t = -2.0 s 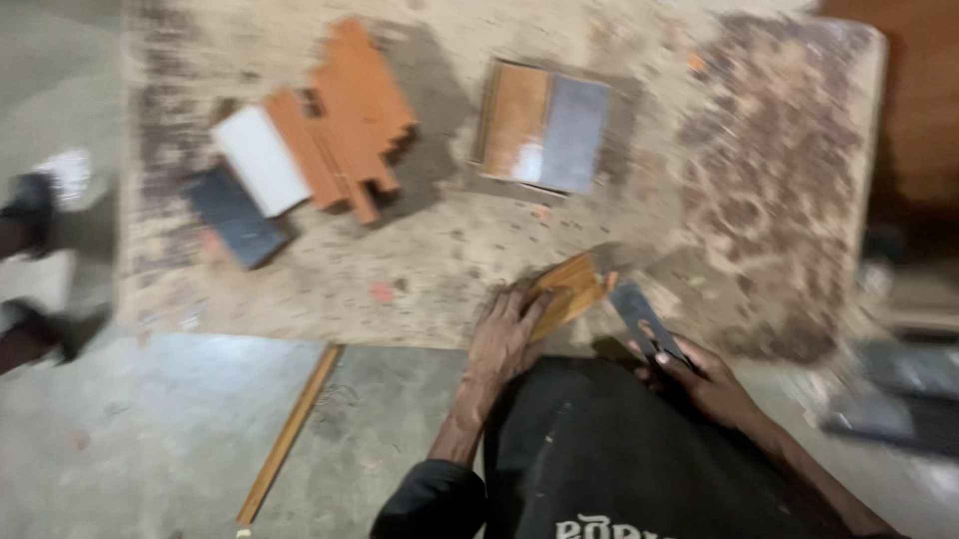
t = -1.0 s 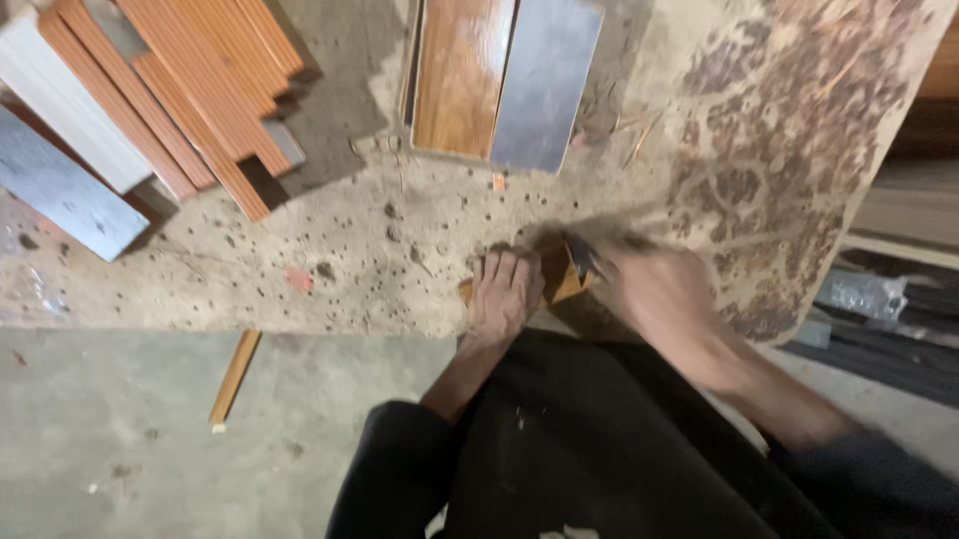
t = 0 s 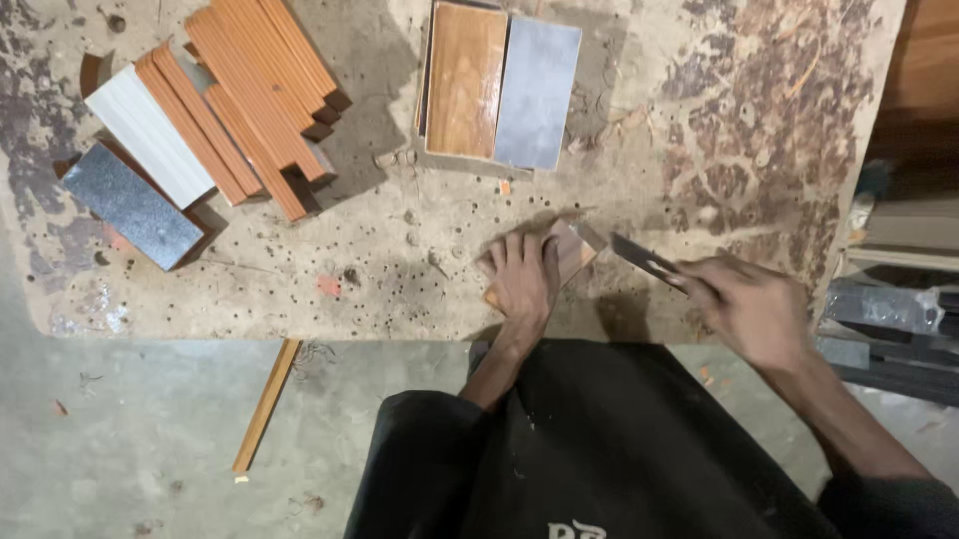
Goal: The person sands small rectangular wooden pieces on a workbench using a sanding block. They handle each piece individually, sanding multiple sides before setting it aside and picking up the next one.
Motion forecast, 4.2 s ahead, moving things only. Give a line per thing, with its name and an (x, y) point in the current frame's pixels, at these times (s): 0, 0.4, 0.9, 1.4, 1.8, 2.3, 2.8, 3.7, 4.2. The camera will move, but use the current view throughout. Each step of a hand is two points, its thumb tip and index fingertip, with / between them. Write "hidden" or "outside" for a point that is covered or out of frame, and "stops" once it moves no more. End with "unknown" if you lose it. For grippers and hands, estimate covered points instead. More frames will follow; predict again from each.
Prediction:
flat slotted metal plane blade: (670, 274) (606, 227) (689, 236) (719, 402) (756, 429) (806, 430) (821, 378) (832, 207) (818, 198)
light brown wood-grain block: (542, 266) (537, 266) (543, 272) (621, 291) (627, 295) (632, 314) (632, 314) (523, 244) (580, 234)
left hand: (549, 239)/(536, 233) (547, 239)/(538, 236) (585, 269)/(557, 223) (680, 375)/(683, 327) (638, 317)/(629, 300) (785, 399)/(794, 372) (791, 363)/(766, 317) (603, 221)/(563, 199) (657, 272)/(628, 251)
right hand: (691, 279)/(688, 269) (626, 223)/(625, 223) (706, 244)/(711, 215) (731, 420)/(708, 390) (761, 434)/(761, 400) (801, 432)/(820, 399) (795, 374)/(803, 347) (790, 235)/(790, 223) (780, 223)/(779, 226)

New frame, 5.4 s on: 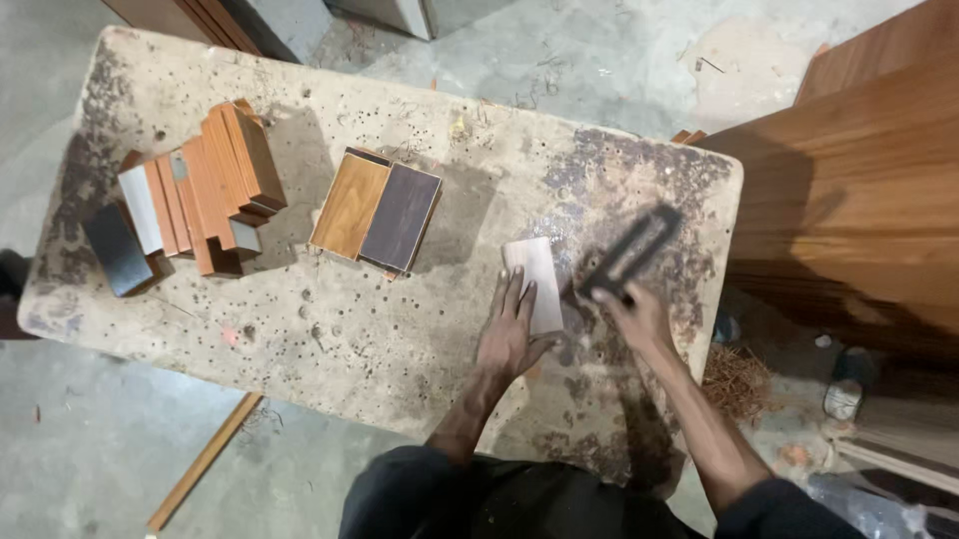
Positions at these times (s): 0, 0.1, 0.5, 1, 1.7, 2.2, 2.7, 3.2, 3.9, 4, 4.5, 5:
flat slotted metal plane blade: (629, 255) (599, 213) (571, 173) (586, 259) (632, 421) (586, 350) (608, 280) (609, 333) (601, 306) (606, 296) (612, 344) (576, 293)
light brown wood-grain block: (533, 286) (529, 273) (521, 257) (515, 254) (516, 287) (528, 316) (532, 316) (525, 332) (503, 297) (503, 303) (500, 289) (505, 288)
left hand: (560, 337)/(531, 280) (559, 331)/(526, 275) (552, 306)/(516, 262) (553, 317)/(520, 266) (524, 283)/(511, 241) (522, 279)/(531, 264) (538, 291)/(533, 264) (519, 290)/(517, 279) (536, 298)/(542, 278) (539, 301)/(547, 281) (480, 281)/(473, 261) (512, 257)/(516, 238)
right hand: (604, 297)/(605, 288) (583, 262)/(586, 255) (551, 216)/(555, 211) (562, 305)/(575, 293) (612, 422)/(629, 391) (539, 321)/(564, 296) (549, 294)/(554, 260) (548, 332)/(561, 295) (550, 307)/(562, 269) (557, 310)/(558, 268) (551, 343)/(566, 309) (531, 278)/(545, 258)

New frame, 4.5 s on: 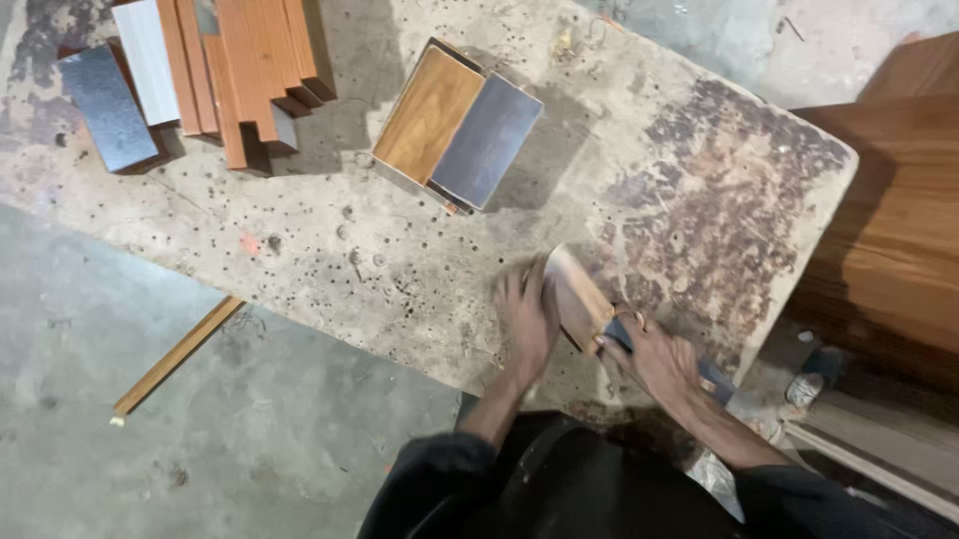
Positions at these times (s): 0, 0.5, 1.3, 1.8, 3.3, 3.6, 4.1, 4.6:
flat slotted metal plane blade: (668, 359) (640, 301) (640, 269) (687, 450) (622, 309) (638, 328) (620, 415) (667, 431)
light brown wood-grain block: (575, 298) (571, 294) (577, 297) (609, 313) (537, 314) (537, 323) (508, 288) (508, 288)
left hand: (548, 280)/(544, 257) (580, 253)/(588, 231) (575, 255)/(581, 236) (603, 352)/(621, 305) (565, 340)/(554, 296) (555, 322)/(560, 288) (597, 356)/(589, 352) (551, 335)/(545, 294)
right hand: (603, 347)/(621, 311) (593, 277)/(608, 254) (589, 253)/(607, 218) (679, 399)/(687, 373) (642, 308)/(618, 301) (648, 330)/(638, 315) (635, 414)/(625, 383) (671, 416)/(677, 380)

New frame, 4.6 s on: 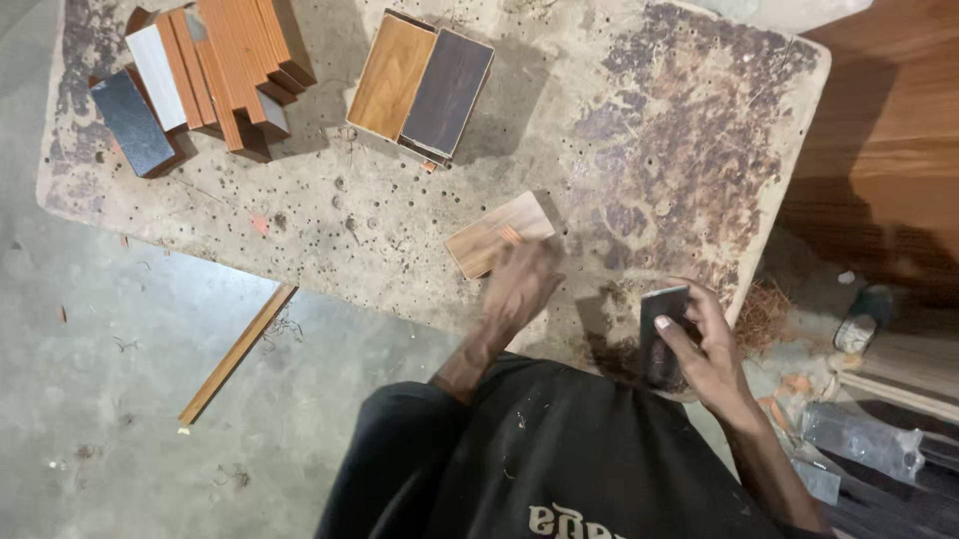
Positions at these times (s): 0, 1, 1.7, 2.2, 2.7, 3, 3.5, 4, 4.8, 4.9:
flat slotted metal plane blade: (662, 341) (804, 246) (634, 107) (618, 99) (614, 177) (625, 202) (761, 310) (641, 263) (641, 211) (638, 233)
light brown wood-grain block: (499, 235) (514, 199) (552, 184) (550, 200) (551, 193) (548, 200) (559, 205) (568, 233) (570, 239) (528, 231)
left hand: (541, 263)/(530, 223) (539, 252)/(512, 210) (558, 160)/(549, 130) (586, 251)/(546, 179) (580, 244)/(548, 183) (588, 256)/(549, 189) (564, 194)/(545, 154) (549, 194)/(552, 177) (545, 189)/(529, 177) (544, 189)/(539, 181)
right hand: (663, 324)/(669, 290) (790, 259)/(788, 250) (600, 164)/(603, 152) (595, 159)/(592, 149) (585, 204)/(606, 203) (600, 242)/(609, 239) (779, 261)/(745, 262) (582, 243)/(610, 204) (571, 216)/(581, 181) (572, 238)/(588, 205)

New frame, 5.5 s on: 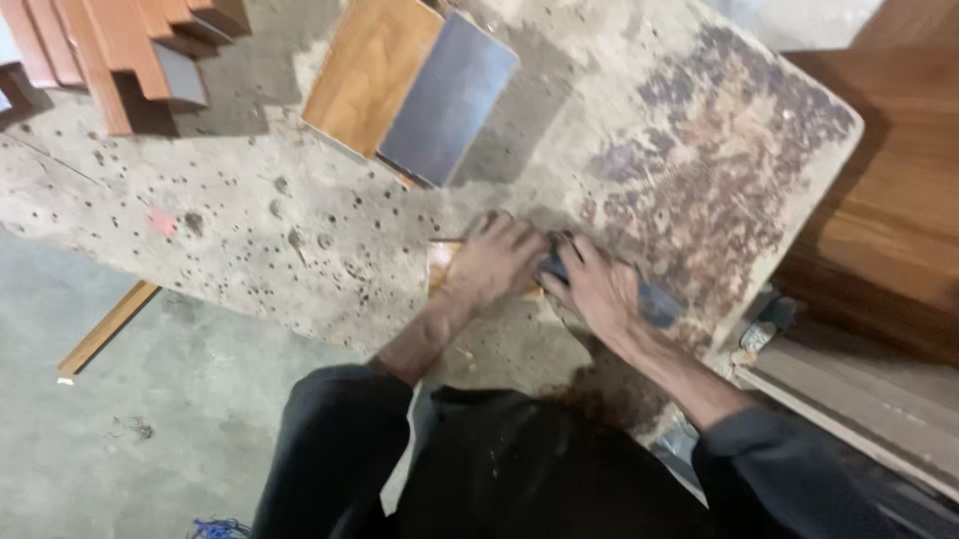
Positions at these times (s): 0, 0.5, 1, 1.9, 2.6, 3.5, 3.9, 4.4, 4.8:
flat slotted metal plane blade: (608, 284) (627, 308) (592, 278) (617, 434) (592, 405) (526, 376) (542, 340) (532, 343) (579, 364)
light brown wood-grain block: (485, 269) (508, 279) (512, 252) (520, 284) (511, 273) (517, 272) (517, 282) (521, 269) (519, 291)
left hand: (542, 263)/(538, 234) (496, 239)/(486, 224) (499, 216)/(515, 192) (549, 312)/(538, 273) (500, 297)/(491, 304) (504, 226)/(508, 215) (522, 324)/(470, 296) (533, 311)/(489, 281) (521, 345)/(506, 324)
right hand: (549, 273)/(566, 238) (557, 301)/(572, 258) (526, 257)/(552, 228) (590, 415)/(624, 363) (596, 435)/(602, 385) (524, 368)/(522, 333) (538, 349)/(529, 318) (518, 314)/(516, 298) (572, 395)/(592, 349)

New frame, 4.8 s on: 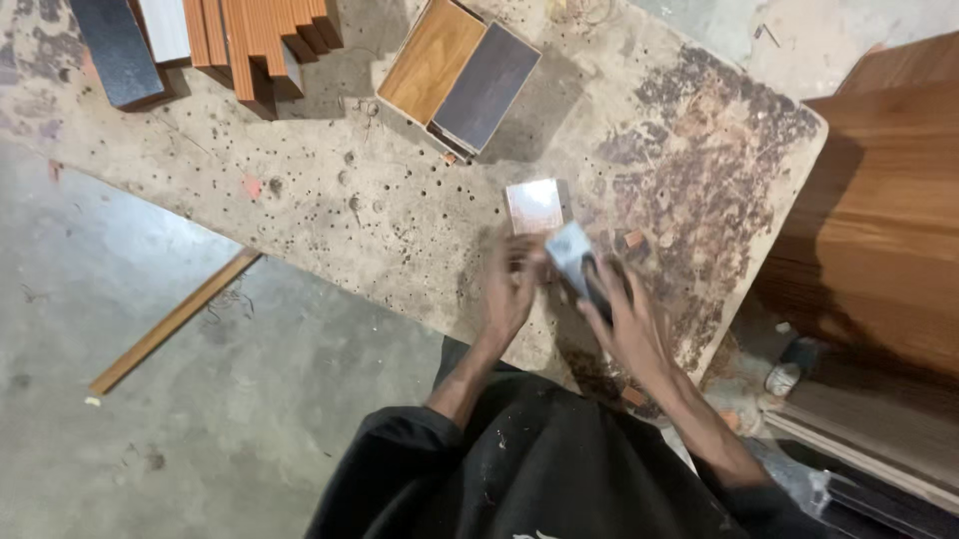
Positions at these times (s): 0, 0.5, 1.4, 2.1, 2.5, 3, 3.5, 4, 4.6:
flat slotted metal plane blade: (589, 281) (640, 454) (689, 416) (584, 329) (448, 297) (523, 311) (522, 301) (530, 289) (513, 227)
light brown wood-grain block: (538, 228) (544, 256) (520, 265) (528, 248) (414, 69) (460, 57) stops
dark slate-colored block: (120, 51) (120, 51) (120, 51) (120, 51) (120, 51) outside (423, 175) (471, 237) (463, 229)
left hand: (540, 267)/(527, 256) (596, 273)/(590, 266) (520, 259)/(524, 231) (522, 286)/(467, 222) (431, 112)/(381, 35) (206, 35)/outside (352, 182)/(360, 171) (477, 237)/(476, 223) (473, 253)/(482, 226)
right hand: (583, 312)/(599, 265) (623, 470)/(671, 423) (665, 404)/(700, 368) (552, 315)/(562, 297) (420, 291)/(446, 247) (504, 282)/(514, 272) (523, 311)/(526, 298) (533, 315)/(538, 288) (532, 228)/(527, 228)

